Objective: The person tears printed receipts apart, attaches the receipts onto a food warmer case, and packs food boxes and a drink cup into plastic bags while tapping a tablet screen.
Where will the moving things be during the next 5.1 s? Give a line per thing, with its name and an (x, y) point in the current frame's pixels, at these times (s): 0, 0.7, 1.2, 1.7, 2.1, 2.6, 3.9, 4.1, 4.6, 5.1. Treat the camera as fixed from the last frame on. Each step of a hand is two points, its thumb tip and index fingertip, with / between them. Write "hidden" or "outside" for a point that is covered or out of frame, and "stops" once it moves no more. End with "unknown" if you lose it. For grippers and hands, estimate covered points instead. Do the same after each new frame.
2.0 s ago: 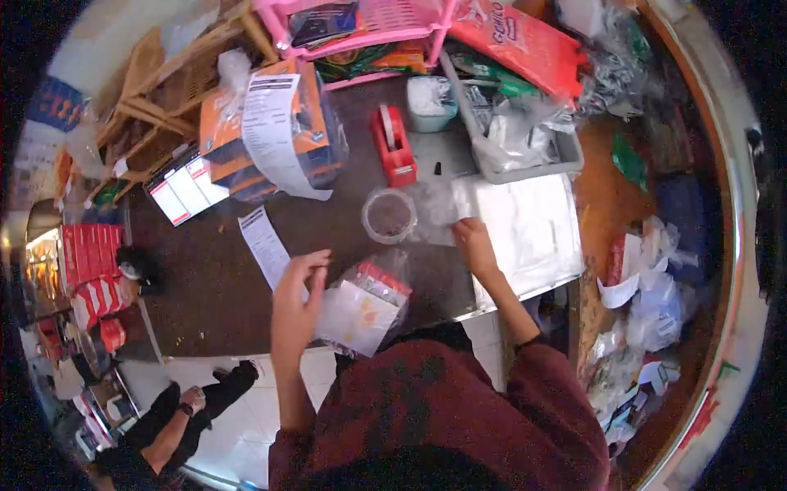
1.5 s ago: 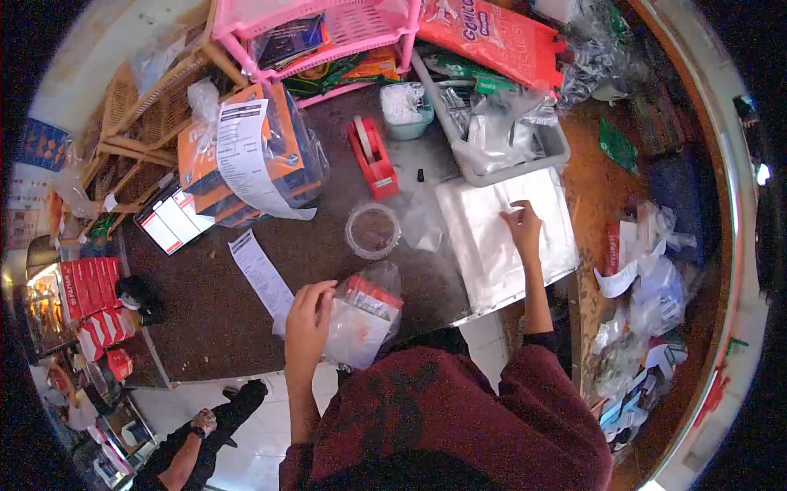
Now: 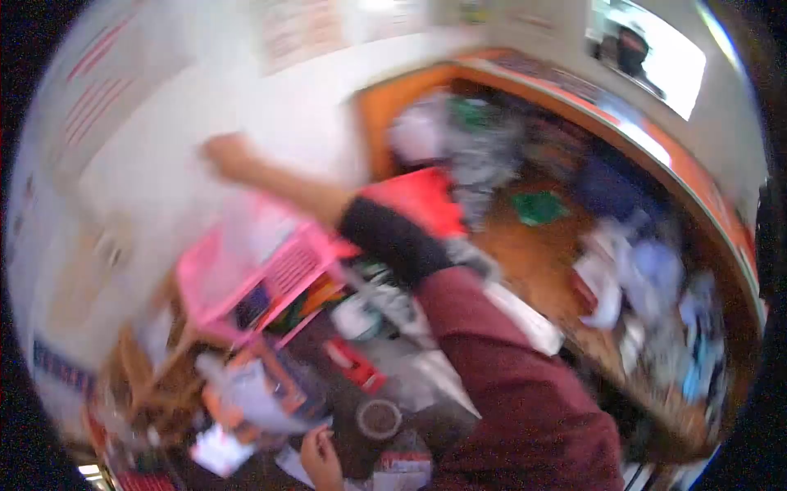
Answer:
clear plastic cup bag: (242, 221) (360, 449) (461, 467) (552, 396) (612, 332) (615, 335) (466, 485) outside outside outside
left hand: (327, 435)/(324, 428) (306, 437)/(310, 424) (426, 445)/(423, 435) (540, 383)/(538, 386) (597, 346)/(594, 347) (615, 337)/(613, 334) outside outside outside outside
right hand: (214, 161)/(212, 156) (436, 488)/(425, 480) outside (571, 420)/(564, 416) (629, 323)/(627, 321) (623, 329)/(616, 330) (494, 487)/(493, 484) outside outside outside

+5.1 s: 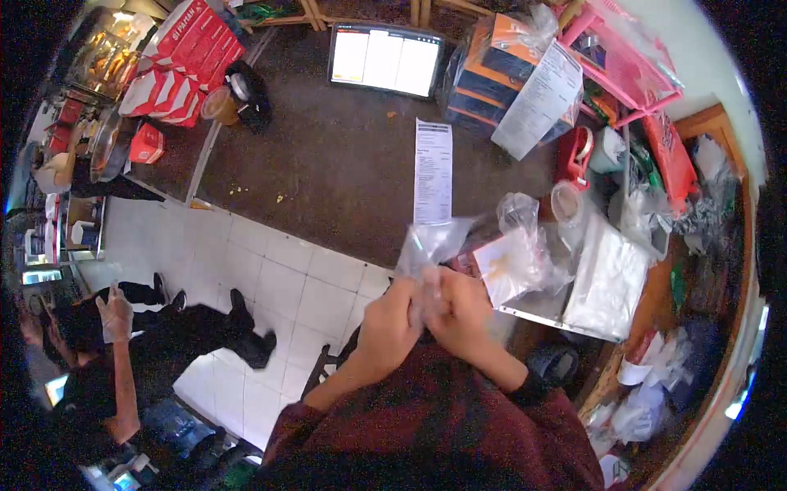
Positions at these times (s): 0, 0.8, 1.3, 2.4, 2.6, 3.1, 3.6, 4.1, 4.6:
lidded plastic drink cup: (566, 203) (566, 203) (566, 203) (566, 203) (566, 203) (563, 201) (373, 213) (363, 220) (370, 234)
clear plastic cup bag: (429, 255) (389, 226) (421, 229) (391, 232) (390, 231) (374, 218) (364, 204) (364, 222) (362, 225)
left hand: (417, 296)/(413, 293) (374, 235)/(376, 227) (364, 217)/(345, 205) (369, 234)/(360, 220) (368, 234)/(359, 220) (352, 221)/(349, 207) (343, 209)/(359, 195) (346, 231)/(333, 224) (342, 231)/(342, 224)
right hand: (421, 288)/(435, 287) (440, 274)/(441, 265) (486, 221)/(495, 227) (646, 205)/(657, 201) (648, 197)/(659, 191) (553, 220)/(559, 183) (385, 243)/(369, 186) (403, 233)/(400, 211) (397, 228)/(398, 223)

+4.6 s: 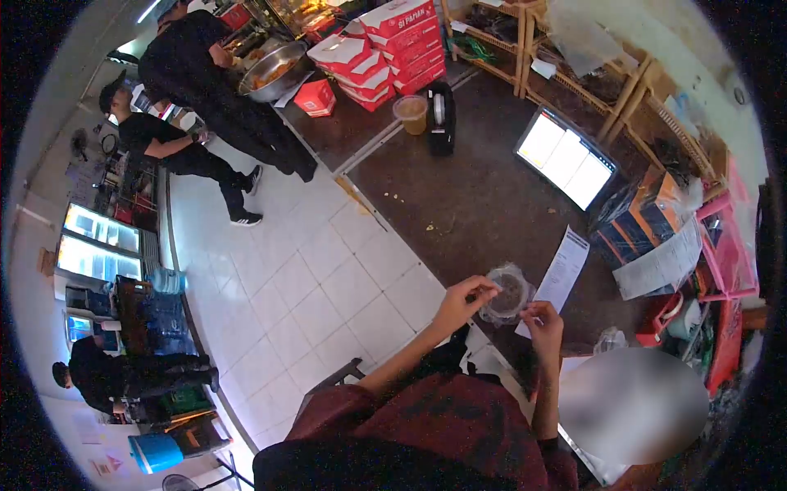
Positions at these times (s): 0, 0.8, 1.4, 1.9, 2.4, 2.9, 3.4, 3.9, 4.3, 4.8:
lidded plastic drink cup: (505, 293) (505, 293) (505, 293) (505, 293) (505, 293) (505, 293) (505, 293) (516, 305) (517, 307) (515, 312)
clear plastic cup bag: (505, 296) (512, 309) (509, 306) (513, 308) (506, 303) (507, 300) (515, 304) (518, 304) (521, 305) (520, 310)
left hand: (493, 294)/(494, 287) (524, 320)/(529, 282) (515, 291)/(521, 291) (514, 297)/(518, 295) (495, 299)/(508, 291) (479, 319)/(494, 314) (505, 303)/(497, 300) (505, 308)/(516, 280) (497, 308)/(515, 287) (508, 307)/(513, 295)
right hand: (527, 312)/(528, 308) (528, 315)/(526, 299) (531, 297)/(534, 288) (514, 308)/(528, 300) (512, 300)/(520, 290) (532, 281)/(533, 285) (529, 297)/(531, 298) (517, 313)/(527, 295) (520, 309)/(525, 303) (526, 314)/(533, 305)

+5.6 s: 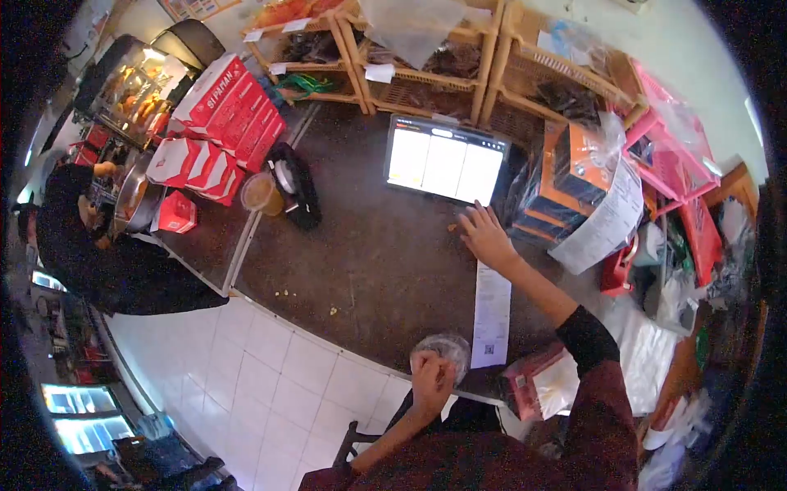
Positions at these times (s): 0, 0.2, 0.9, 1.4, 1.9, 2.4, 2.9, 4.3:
lidded plastic drink cup: (441, 357) (441, 357) (441, 357) (442, 357) (441, 357) (441, 357) (441, 356) (538, 357)
clear plastic cup bag: (441, 355) (442, 354) (441, 355) (442, 354) (441, 354) (440, 354) (441, 353) (556, 369)
bagged red food box: (545, 382) (545, 382) (545, 382) (545, 382) (545, 382) (545, 382) (545, 382) (580, 390)
left hand: (454, 365)/(448, 361) (453, 365)/(447, 363) (451, 363)/(445, 362) (453, 363)/(446, 362) (452, 364)/(445, 363) (454, 362)/(447, 362) (454, 362)/(449, 363) (551, 351)/(561, 336)
right hand: (463, 238)/(461, 216) (467, 232)/(463, 212) (471, 224)/(468, 208) (476, 219)/(474, 202) (478, 220)/(473, 204) (477, 220)/(472, 202) (482, 227)/(481, 213) (577, 421)/(602, 402)

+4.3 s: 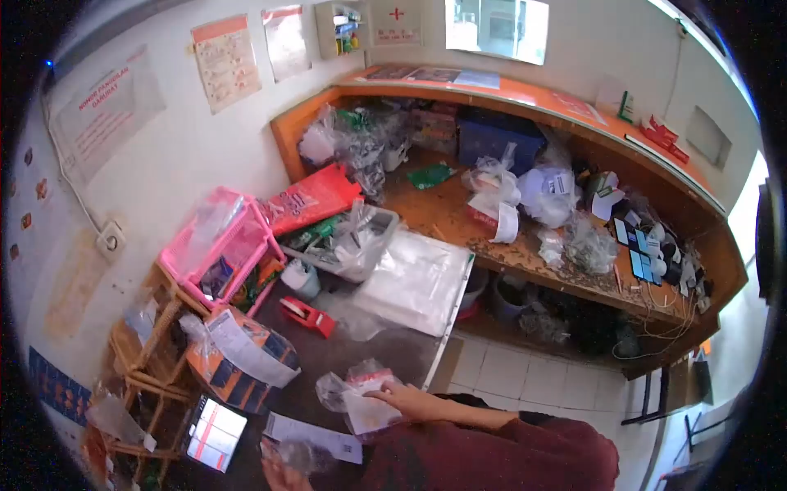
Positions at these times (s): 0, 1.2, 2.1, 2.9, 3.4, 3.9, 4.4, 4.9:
lidded plastic drink cup: (301, 458) hidden (348, 369) (344, 377) stops
clear plastic cup bag: (299, 457) hidden (353, 358) (344, 366) (346, 360) (352, 368) (352, 372) (348, 375)
bagged red food box: (369, 401) (384, 354) stops
left hand: (271, 467)/(276, 450) (344, 364)/(332, 363) (379, 356)/(373, 357) (347, 348)/(354, 349) (353, 339)/(354, 342) (373, 350)/(363, 356) (368, 373)/(361, 369) (358, 371)/(354, 371)
right hand: (384, 416)/(371, 394) (371, 379)/(359, 377) (371, 335)/(360, 334) (313, 251)/(314, 252) (380, 330)/(382, 331) (383, 350)/(384, 351) (375, 356)/(372, 357) (373, 359)/(370, 361)

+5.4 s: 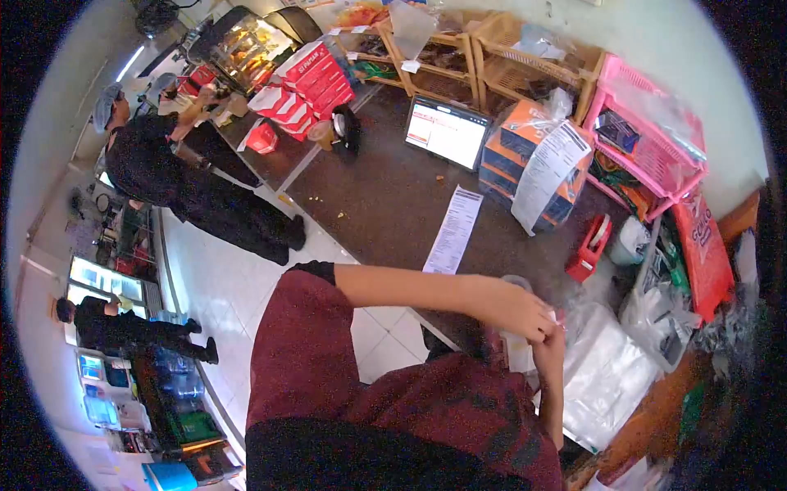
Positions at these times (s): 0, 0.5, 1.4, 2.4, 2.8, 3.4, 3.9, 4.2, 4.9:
long printed receipt: (453, 231) (453, 231) (453, 231) (461, 246) (500, 239) (551, 389) (532, 384) (535, 375) (549, 349)
left hand: (522, 335)/(530, 330) (529, 331)/(531, 322) (525, 332)/(527, 322) (466, 228)/(450, 206) (507, 222)/(485, 177) (557, 339)/(570, 321) (526, 360)/(543, 341) (527, 353)/(543, 333) (582, 263)/(585, 272)
right hand: (529, 324)/(529, 320) (531, 329)/(531, 323) (540, 333)/(537, 327) (594, 252)/(590, 254) (595, 298)/(599, 297) (559, 404)/(590, 384) (551, 323)/(562, 306) (559, 344)/(587, 333) (580, 317)/(579, 323)

